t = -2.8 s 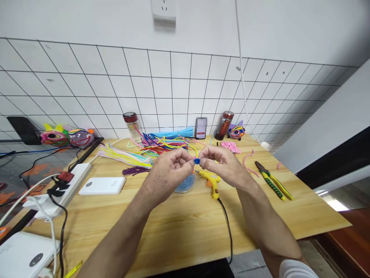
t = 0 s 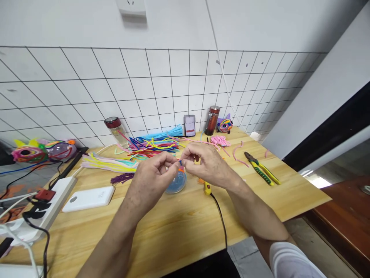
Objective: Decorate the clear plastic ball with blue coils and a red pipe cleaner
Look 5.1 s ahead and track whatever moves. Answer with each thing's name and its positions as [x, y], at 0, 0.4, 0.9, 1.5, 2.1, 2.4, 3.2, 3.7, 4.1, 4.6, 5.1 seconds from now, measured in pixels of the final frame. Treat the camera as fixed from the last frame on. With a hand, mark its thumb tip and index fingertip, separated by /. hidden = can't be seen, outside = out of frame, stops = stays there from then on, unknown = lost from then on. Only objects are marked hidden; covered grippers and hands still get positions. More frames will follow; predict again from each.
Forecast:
blue pipe cleaner with coiled end: [181, 164] [175, 178] [178, 175] [180, 167] [173, 178] [168, 177] [170, 180] [178, 172] [172, 180] [171, 186] [181, 171]
left hand: [179, 165]/[177, 168] [180, 160]/[175, 162] [177, 159]/[172, 161] [180, 170]/[178, 173] [181, 161]/[176, 161] [176, 158]/[171, 159] [181, 165]/[178, 165] [183, 158]/[177, 160] [181, 161]/[175, 163] [184, 165]/[181, 166] [182, 156]/[176, 158]
right hand: [186, 161]/[185, 165] [181, 155]/[182, 160] [178, 154]/[180, 158] [189, 163]/[183, 166] [180, 153]/[182, 156] [176, 154]/[178, 157] [186, 158]/[185, 161] [180, 153]/[181, 155] [184, 153]/[182, 153] [186, 159]/[187, 163] [180, 152]/[183, 154]

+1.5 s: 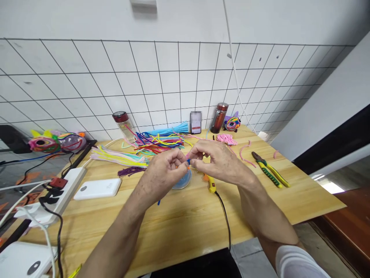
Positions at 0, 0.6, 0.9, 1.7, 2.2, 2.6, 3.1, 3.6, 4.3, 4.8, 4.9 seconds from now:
blue pipe cleaner with coiled end: [187, 163] [180, 174] [175, 172] [177, 176] [185, 168] [180, 175] [177, 181] [189, 167] [174, 192] [187, 168] [190, 169]
left hand: [188, 166]/[185, 169] [189, 157]/[184, 157] [184, 153]/[178, 155] [188, 161]/[185, 161] [191, 154]/[184, 156] [189, 157]/[182, 159] [191, 161]/[188, 162] [191, 152]/[184, 154] [189, 162]/[186, 165] [190, 153]/[184, 155] [188, 152]/[183, 155]
right hand: [196, 160]/[190, 163] [188, 149]/[190, 152] [184, 150]/[185, 152] [193, 155]/[192, 157] [188, 149]/[189, 151] [192, 149]/[190, 149] [193, 156]/[195, 160] [188, 147]/[190, 150] [194, 157]/[193, 161] [188, 149]/[190, 153] [188, 148]/[190, 153]

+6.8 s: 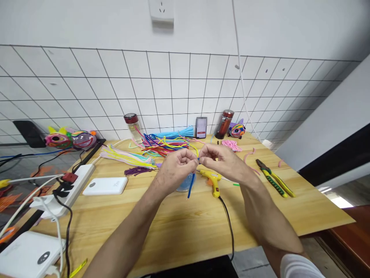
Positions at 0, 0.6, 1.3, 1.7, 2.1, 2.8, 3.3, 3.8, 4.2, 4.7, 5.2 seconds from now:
blue pipe cleaner with coiled end: [193, 179] [200, 166] [199, 173] [199, 171] [201, 169] [201, 169] [195, 157] [203, 154] stops
left hand: [201, 162]/[196, 163] [199, 154]/[191, 156] [200, 157]/[193, 158] [199, 154]/[190, 155] [194, 149]/[186, 151] [191, 146]/[187, 152] [193, 147]/[188, 156] [193, 150]/[189, 158] [198, 155]/[192, 163] [193, 152]/[192, 162] [195, 159]/[191, 166]
right hand: [201, 160]/[202, 162] [195, 151]/[200, 154] [198, 154]/[199, 156] [197, 149]/[198, 152] [192, 156]/[193, 145] [194, 161]/[191, 148] [192, 161]/[191, 147] [200, 154]/[194, 150] [203, 155]/[196, 154] stops

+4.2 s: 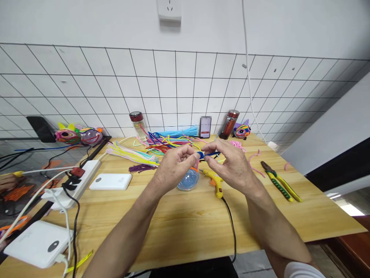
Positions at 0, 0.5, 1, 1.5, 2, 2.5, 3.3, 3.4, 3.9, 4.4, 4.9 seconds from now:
blue pipe cleaner with coiled end: [208, 154] [208, 155] [207, 155] [208, 157] [207, 156] [216, 141] [225, 145] [228, 144] [246, 159] [244, 168] [238, 161]
left hand: [203, 155]/[197, 163] [198, 151]/[197, 161] [199, 158]/[196, 165] [199, 155]/[195, 164] [200, 160]/[197, 162] [197, 151]/[192, 156] [207, 161]/[198, 166] [208, 160]/[199, 166] [221, 175]/[211, 180] [222, 188]/[218, 190] [216, 178]/[217, 172]
right hand: [208, 155]/[201, 153] [207, 154]/[201, 155] [206, 155]/[199, 153] [205, 156]/[197, 156] [205, 155]/[198, 155] [212, 149]/[209, 151] [222, 161]/[221, 157] [240, 165]/[242, 162] [222, 172]/[218, 159] [222, 179]/[223, 177] [218, 172]/[220, 170]

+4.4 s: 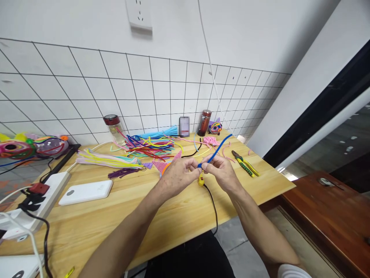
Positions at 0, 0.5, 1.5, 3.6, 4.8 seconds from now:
blue pipe cleaner with coiled end: [215, 153] [211, 148] [214, 154] [202, 150] [187, 132]
yellow and green pliers: [245, 164] [245, 164] [245, 164] [247, 158] [186, 157]
left hand: [201, 171]/[198, 174] [196, 165]/[196, 160] [193, 159]/[192, 156] [185, 146]/[177, 147] [169, 139]/[163, 143]
right hand: [200, 164]/[201, 163] [196, 159]/[198, 158] [200, 158]/[200, 157] [251, 162]/[250, 161] [189, 169]/[185, 163]

